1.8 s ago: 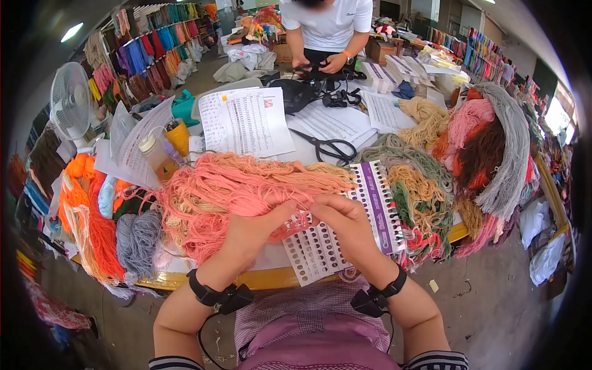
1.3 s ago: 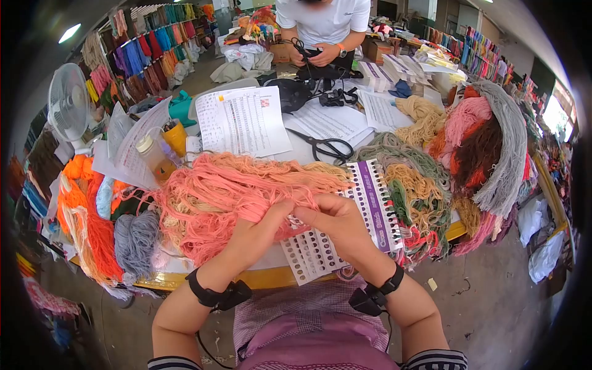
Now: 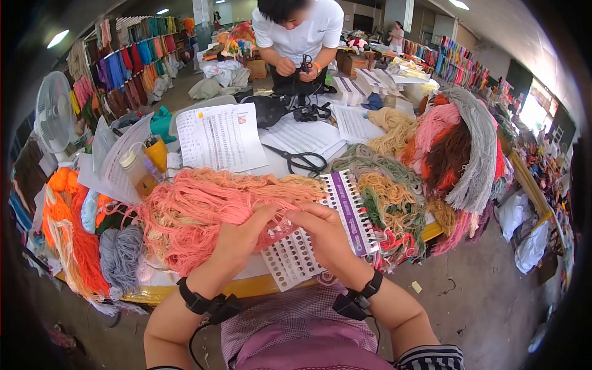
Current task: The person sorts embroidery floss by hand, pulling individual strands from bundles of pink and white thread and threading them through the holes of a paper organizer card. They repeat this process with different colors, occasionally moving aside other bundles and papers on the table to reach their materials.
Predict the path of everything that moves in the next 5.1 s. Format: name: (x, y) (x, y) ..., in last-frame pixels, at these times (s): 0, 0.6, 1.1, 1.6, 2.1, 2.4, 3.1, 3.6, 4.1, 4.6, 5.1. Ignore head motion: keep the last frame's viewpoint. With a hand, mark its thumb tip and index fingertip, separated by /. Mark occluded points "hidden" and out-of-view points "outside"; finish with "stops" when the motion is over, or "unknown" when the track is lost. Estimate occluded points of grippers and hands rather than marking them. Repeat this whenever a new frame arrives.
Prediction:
coral pink floss bundle: (237, 213) (159, 223) (136, 251) (260, 204) (274, 199) (274, 194) (289, 189) (195, 222) (180, 216) (233, 209) (246, 205)
left hand: (271, 208)/(279, 204) (105, 195)/(102, 203) (70, 191)/(73, 182) (309, 190)/(314, 193) (321, 189)/(324, 195) (312, 194)/(314, 200) (317, 199)/(319, 196) (181, 173)/(174, 182) (144, 159)/(160, 162) (256, 197)/(264, 199) (289, 205)/(291, 201)
right hand: (292, 217)/(287, 214) (432, 222)/(431, 228) (528, 159)/(523, 167) (332, 194)/(335, 195) (331, 201)/(333, 197) (334, 202)/(337, 192) (327, 192)/(338, 193) (325, 210)/(336, 191) (304, 206)/(312, 193) (288, 214)/(281, 216) (312, 213)/(305, 215)

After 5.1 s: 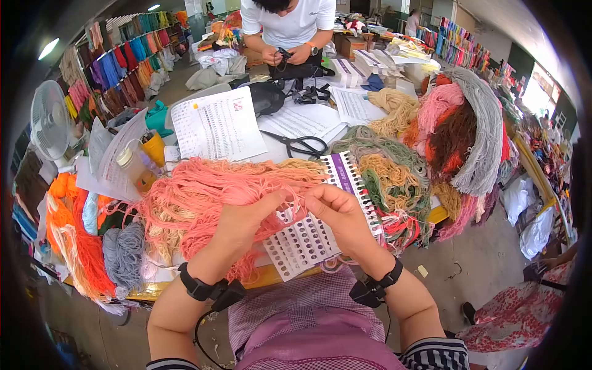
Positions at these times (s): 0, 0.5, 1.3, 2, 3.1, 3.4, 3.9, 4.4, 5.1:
coral pink floss bundle: (240, 196) (242, 196) (250, 197) (245, 199) (146, 248) (153, 227) (275, 185) (278, 180) (277, 174)
left hand: (284, 194)/(287, 189) (287, 188)/(293, 185) (266, 172)/(298, 186) (285, 192)/(294, 188) (68, 206)/(72, 208) (123, 144)/(131, 131) (326, 180)/(330, 183) (327, 172)/(331, 175) (310, 168)/(317, 172)
right hand: (310, 201)/(303, 204) (311, 197)/(304, 198) (295, 203)/(289, 206) (299, 203)/(297, 204) (538, 130)/(540, 134) (492, 108)/(488, 116) (337, 172)/(341, 173) (335, 181)/(340, 176) (341, 177)/(348, 170)

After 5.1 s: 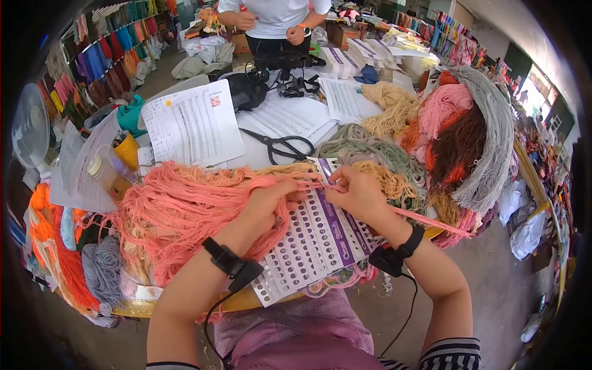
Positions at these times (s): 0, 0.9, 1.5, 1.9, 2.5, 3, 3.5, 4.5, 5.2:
coral pink floss bundle: (254, 187) (178, 234) (157, 232) (121, 239) (196, 364) (189, 363) (136, 313) (42, 249) (59, 254)
white and purple perforated organizer cards: (310, 236) (298, 235) (296, 236) (289, 233) stops
left hand: (292, 181)/(301, 183) (170, 168)/(164, 188) (136, 167)/(132, 180) (61, 166)/(69, 162) outside outside (153, 297)/(135, 274) unknown
right hand: (329, 193)/(338, 182) (321, 198)/(333, 181) (321, 202)/(337, 180) (315, 261)/(308, 209) outside/(162, 314) (206, 345)/(204, 335) (141, 316)/(138, 269) (228, 313)/(224, 304) (290, 155)/(294, 143)

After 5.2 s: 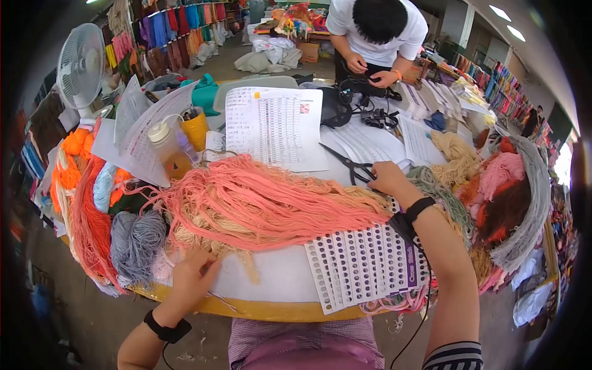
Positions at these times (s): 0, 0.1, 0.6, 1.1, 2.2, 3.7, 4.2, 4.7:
white-grey floss bundle: (536, 199) (536, 199) (536, 199) (536, 199) (536, 199) (543, 181) (551, 162) (529, 213)
black scissors: (354, 166) (354, 166) (370, 153) (367, 156) stops
white and purple perforated organizer cards: (365, 261) (365, 261) (365, 261) (365, 261) (360, 254) (372, 250) stops
left hand: (217, 264)/(214, 264) (217, 264)/(214, 263) (250, 279)/(254, 268) (225, 262)/(226, 246) (205, 241)/(203, 228) (251, 259)/(244, 260) (242, 261)/(241, 264) (405, 255)/(407, 263)
right hand: (369, 184)/(374, 173) (369, 185)/(375, 175) (388, 171)/(392, 159) (385, 169)/(387, 158) (370, 294)/(363, 252) (532, 163)/(551, 159) (557, 138)/(555, 135) (530, 206)/(536, 194)

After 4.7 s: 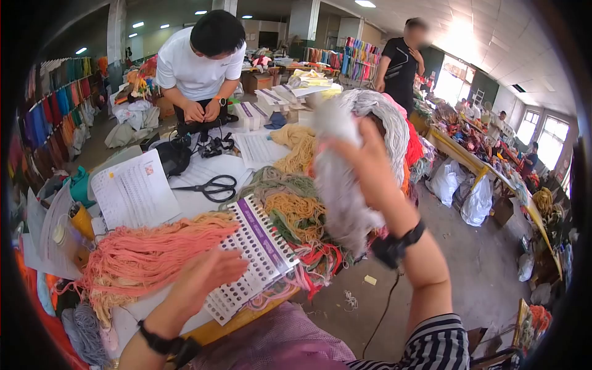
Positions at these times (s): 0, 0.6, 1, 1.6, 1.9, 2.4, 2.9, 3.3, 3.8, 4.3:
white-grey floss bundle: (344, 148) (238, 216) (167, 238) (177, 303) (176, 316) (152, 305) (161, 300) (159, 295) (159, 292) (157, 301)
left hand: (216, 248)/(238, 254) (202, 225)/(221, 216) (119, 257)/(142, 243) (190, 340)/(173, 339) outside/(227, 340) (148, 300)/(156, 277) (179, 295)/(181, 274) (184, 301)/(187, 287) (178, 284)/(186, 274) (168, 284)/(187, 277)
right hand: (332, 142)/(342, 128) (307, 221)/(296, 161) (249, 261)/(239, 242) (189, 309)/(196, 310) (176, 338)/(180, 321) (185, 310)/(186, 303) (192, 289)/(189, 285) (197, 284)/(193, 282) (203, 273)/(199, 280) (203, 292)/(198, 289)

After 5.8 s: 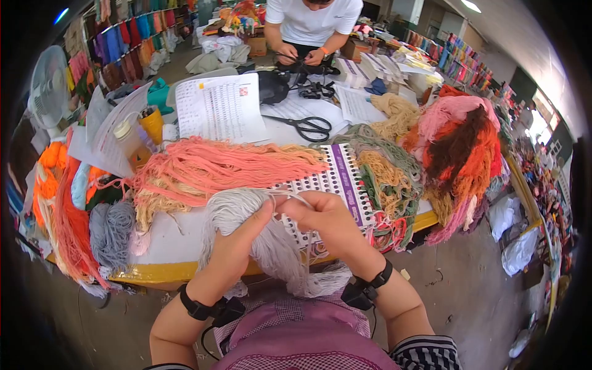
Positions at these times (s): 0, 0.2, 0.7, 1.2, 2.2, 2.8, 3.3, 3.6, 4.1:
white-grey floss bundle: (245, 213) (258, 219) (257, 281) (224, 294) (221, 227) (228, 217) (211, 213) (225, 214) (119, 241)
white and purple perforated organizer cards: (322, 194) (322, 194) (322, 194) (322, 194) (313, 203) (317, 200) (313, 204) stops
left hand: (266, 205)/(282, 198) (273, 222)/(280, 207) (122, 203)/(129, 193) (43, 243)/(43, 226) (244, 207)/(248, 210) (253, 200)/(257, 203) (224, 193)/(230, 192) (251, 212)/(251, 220) (96, 172)/(98, 175)
right hand: (288, 208)/(280, 208) (282, 216)/(276, 213) (382, 212)/(376, 213) (522, 174)/(520, 179) (258, 197)/(260, 198) (257, 205)/(260, 199) (256, 210)/(258, 199) (254, 201)/(268, 193) (261, 208)/(265, 201)

